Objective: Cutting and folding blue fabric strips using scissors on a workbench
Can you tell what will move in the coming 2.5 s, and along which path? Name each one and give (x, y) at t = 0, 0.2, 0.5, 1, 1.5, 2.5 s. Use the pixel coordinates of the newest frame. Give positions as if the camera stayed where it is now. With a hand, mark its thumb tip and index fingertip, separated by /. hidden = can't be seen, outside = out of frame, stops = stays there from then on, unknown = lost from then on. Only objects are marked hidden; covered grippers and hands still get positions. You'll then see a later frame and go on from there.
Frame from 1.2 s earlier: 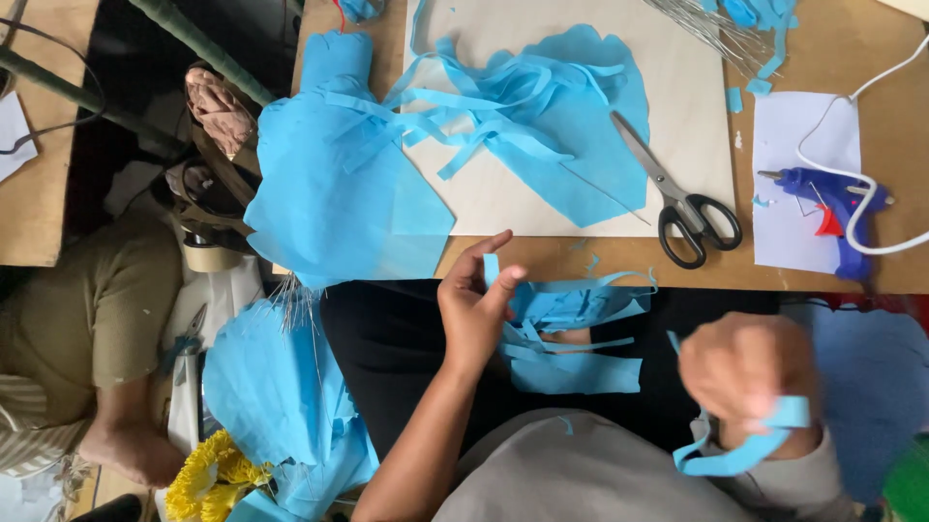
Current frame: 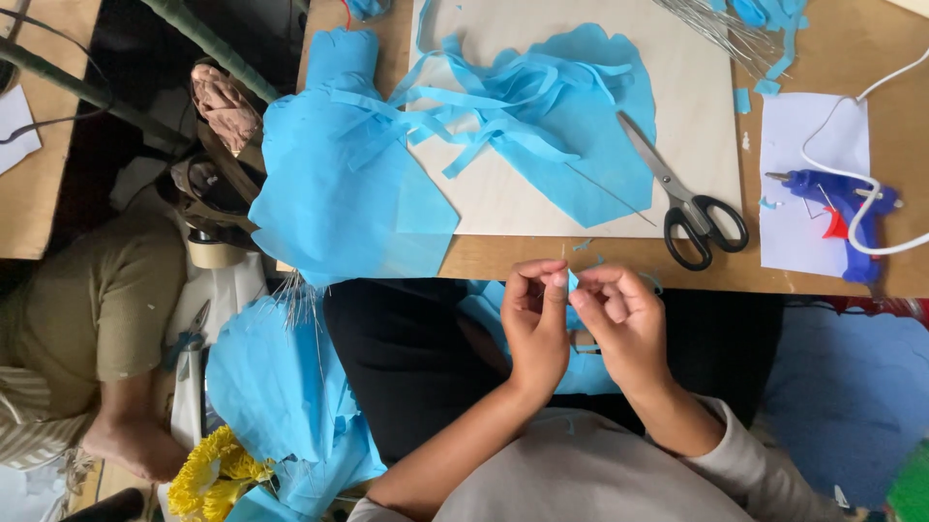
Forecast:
black-handled scissors: (684, 200) (684, 200) (684, 200) (684, 200) (684, 200) (675, 244)
small folded blue fabric strip: (572, 281) (578, 280) (600, 274) (595, 284) (595, 285) (557, 271)
left hand: (566, 273)/(570, 263) (566, 276)/(572, 268) (593, 291)/(587, 282) (606, 301)/(589, 292) (598, 298)/(585, 292) (553, 283)/(554, 279)
right hand: (570, 295)/(578, 281) (571, 291)/(581, 284) (606, 276)/(607, 275) (605, 279)/(605, 281) (605, 279)/(606, 278) (676, 292)/(671, 242)

